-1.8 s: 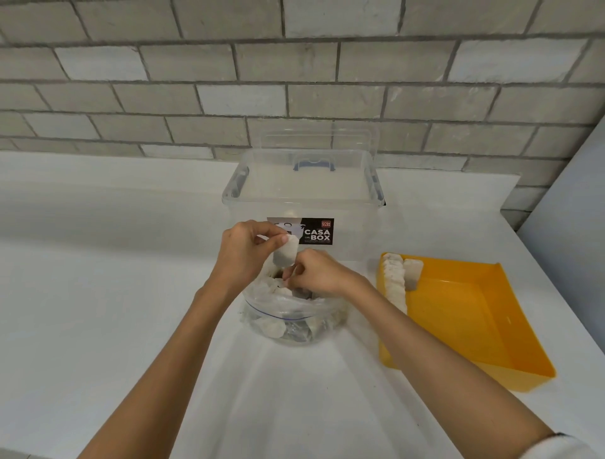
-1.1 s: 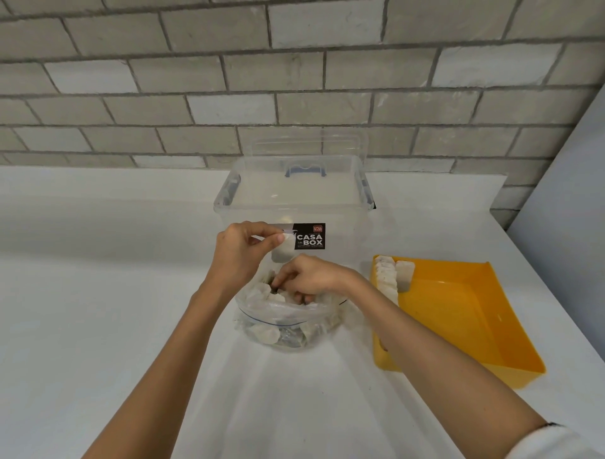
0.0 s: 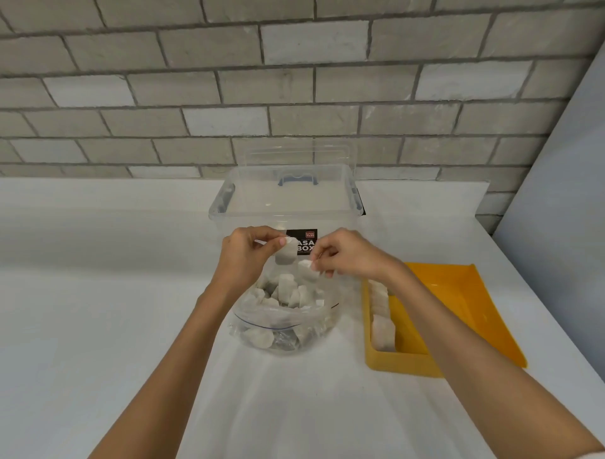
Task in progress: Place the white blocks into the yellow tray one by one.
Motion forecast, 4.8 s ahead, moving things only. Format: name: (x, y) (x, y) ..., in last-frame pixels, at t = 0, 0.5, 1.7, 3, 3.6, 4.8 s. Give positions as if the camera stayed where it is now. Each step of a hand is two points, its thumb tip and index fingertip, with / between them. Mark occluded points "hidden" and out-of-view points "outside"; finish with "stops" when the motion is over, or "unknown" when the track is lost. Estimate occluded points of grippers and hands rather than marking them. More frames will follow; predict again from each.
white block: (286, 251) (336, 254) (386, 269) (399, 287) stops
white block: (308, 271) (396, 257) (396, 274) stops
left hand: (285, 237)/(287, 236) (335, 241)/(339, 241) (383, 256)/(386, 256) (370, 263)/(373, 262) (290, 275)/(297, 274) (292, 286)/(285, 285)
right hand: (313, 268)/(312, 266) (406, 246)/(403, 248) (413, 268)/(404, 262) (408, 286)/(408, 278) (312, 280)/(304, 280) (312, 293)/(302, 286)

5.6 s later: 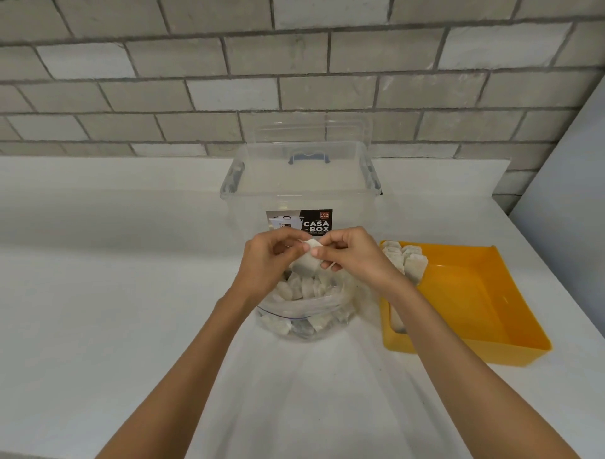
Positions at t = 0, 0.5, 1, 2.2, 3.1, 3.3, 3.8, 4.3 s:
white block: (307, 258) (288, 261) (305, 255) (383, 249) (428, 266) (423, 281) (417, 278) (416, 278)
white block: hidden hidden (329, 264) (414, 275) (420, 284) hidden hidden hidden
left hand: (308, 246)/(312, 236) (287, 247)/(291, 246) (306, 239)/(308, 237) (381, 232)/(384, 231) (412, 243)/(414, 242) (403, 247)/(407, 244) (396, 247)/(401, 245) (366, 245)/(372, 242)
right hand: (310, 251)/(310, 250) (304, 283)/(310, 272) (337, 259)/(335, 247) (426, 269)/(425, 263) (432, 263)/(433, 265) (426, 276)/(427, 273) (420, 275)/(426, 269) (410, 253)/(408, 254)

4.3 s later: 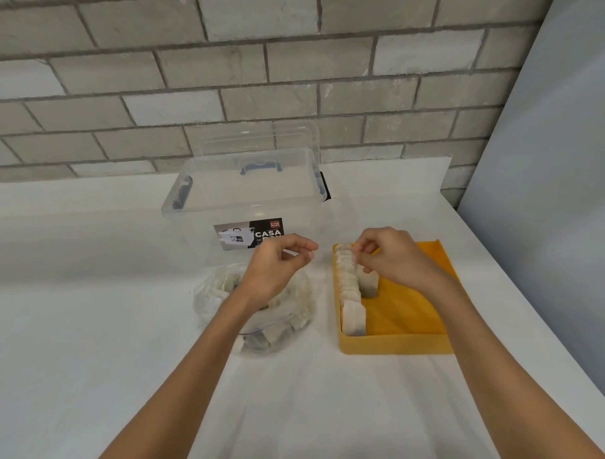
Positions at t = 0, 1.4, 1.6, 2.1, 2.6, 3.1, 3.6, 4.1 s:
white block: hidden hidden hidden (243, 272) (231, 275) (238, 268) (308, 255) (333, 269)
white block: hidden hidden hidden hidden hidden (274, 264) (362, 255) (371, 289)
left hand: (313, 251)/(318, 248) (232, 309)/(233, 274) (248, 301)/(232, 270) (240, 265)/(241, 265) (230, 264)/(233, 265) (237, 257)/(240, 256) (307, 244)/(311, 243) (332, 255)/(336, 255)
right hand: (356, 254)/(354, 256) (278, 287)/(262, 278) (270, 283)/(259, 277) (276, 274)/(264, 269) (250, 275)/(250, 279) (280, 259)/(271, 243) (364, 243)/(358, 243) (380, 275)/(377, 275)

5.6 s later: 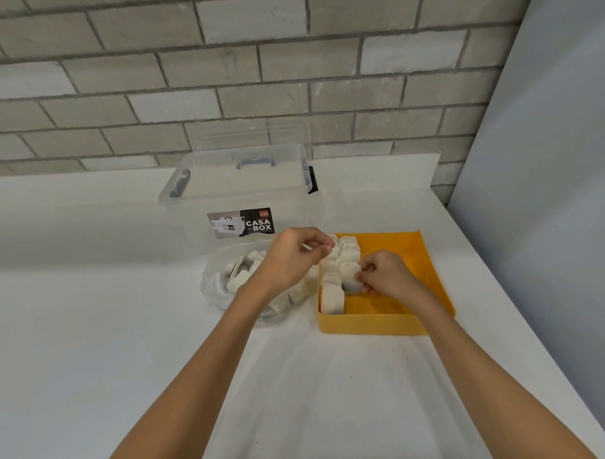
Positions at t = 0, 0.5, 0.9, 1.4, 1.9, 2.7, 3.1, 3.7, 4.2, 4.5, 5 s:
white block: hidden hidden hidden hidden (243, 268) (219, 253) (228, 242) (286, 236) (303, 246) (315, 255) (350, 256)
white block: hidden hidden hidden hidden hidden (235, 286) (232, 265) (326, 246) (354, 285) (351, 284) (347, 282)
left hand: (329, 247)/(334, 246) (325, 251)/(330, 252) (320, 257)/(326, 255) (236, 290)/(243, 275) (250, 288)/(244, 263) (211, 241)/(216, 243) (220, 231)/(226, 233) (281, 225)/(285, 226) (299, 235)/(302, 237) (310, 244)/(313, 246) (347, 246)/(350, 248)
right hand: (361, 275)/(362, 279) (357, 275)/(361, 271) (363, 256)/(360, 261) (270, 271)/(259, 272) (249, 271)/(246, 258) (249, 280)/(236, 276) (242, 258)/(244, 257) (333, 232)/(331, 235) (360, 271)/(358, 272) (358, 270)/(357, 269) (357, 260)/(351, 256)

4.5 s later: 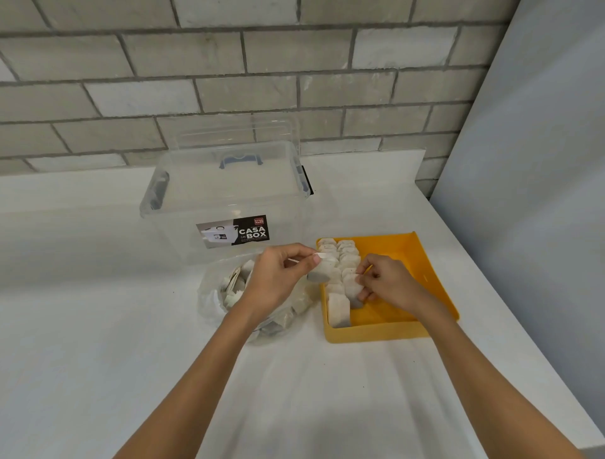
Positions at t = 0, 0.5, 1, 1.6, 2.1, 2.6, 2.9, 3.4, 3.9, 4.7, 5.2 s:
white block: (321, 267) (358, 267) (359, 296) (355, 295) (356, 293) (356, 293) (356, 293) (356, 293) (356, 293) hidden hidden
white block: hidden hidden hidden hidden hidden hidden hidden (267, 254) (298, 238) (321, 263) (330, 268)
white block: hidden hidden hidden hidden hidden hidden hidden (286, 264) (332, 249) (363, 299) (356, 304)
left hand: (318, 257)/(320, 258) (355, 257)/(357, 259) (338, 257)/(343, 255) (307, 261)/(313, 256) (229, 286)/(231, 275) (214, 299)/(223, 273) (216, 295)/(221, 276) (258, 241)/(262, 243) (290, 228)/(294, 228) (317, 248)/(318, 249) (328, 255)/(329, 259)
right hand: (360, 276)/(359, 276) (365, 270)/(359, 267) (364, 293)/(372, 296) (362, 289)/(365, 282) (255, 272)/(249, 273) (226, 271)/(236, 266) (243, 278)/(240, 261) (277, 263)/(281, 252) (340, 239)/(333, 236) (375, 287)/(363, 289) (363, 292)/(362, 291)

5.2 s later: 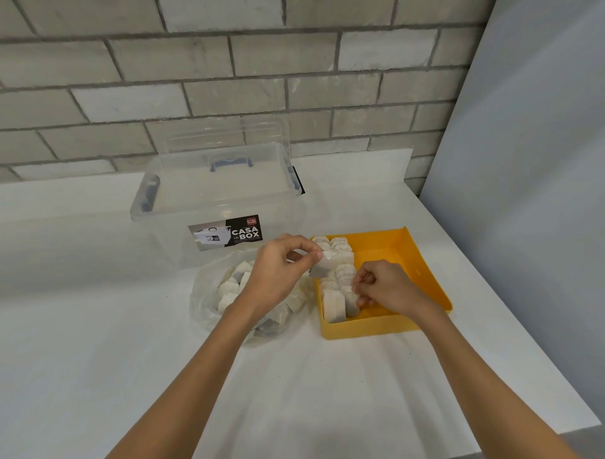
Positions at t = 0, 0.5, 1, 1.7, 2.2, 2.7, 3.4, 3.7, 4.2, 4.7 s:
white block: (323, 261) (348, 262) (361, 300) (350, 301) stops
white block: hidden hidden hidden hidden hidden hidden (250, 283) (245, 272) (258, 259) (274, 250)
left hand: (321, 251)/(323, 254) (340, 248)/(341, 252) (330, 258)/(340, 254) (303, 260)/(314, 254) (230, 272)/(241, 269) (237, 299)/(227, 258) (229, 281)/(233, 266) (223, 276)/(229, 268) (256, 259)/(261, 255) (268, 241)/(272, 240)
right hand: (357, 288)/(356, 287) (360, 267)/(349, 259) (372, 301)/(382, 302) (369, 294)/(364, 287) (281, 264)/(269, 268) (260, 280)/(243, 258) (258, 281)/(247, 277) (257, 266)/(251, 265) (277, 258)/(265, 259) (284, 238)/(281, 233)

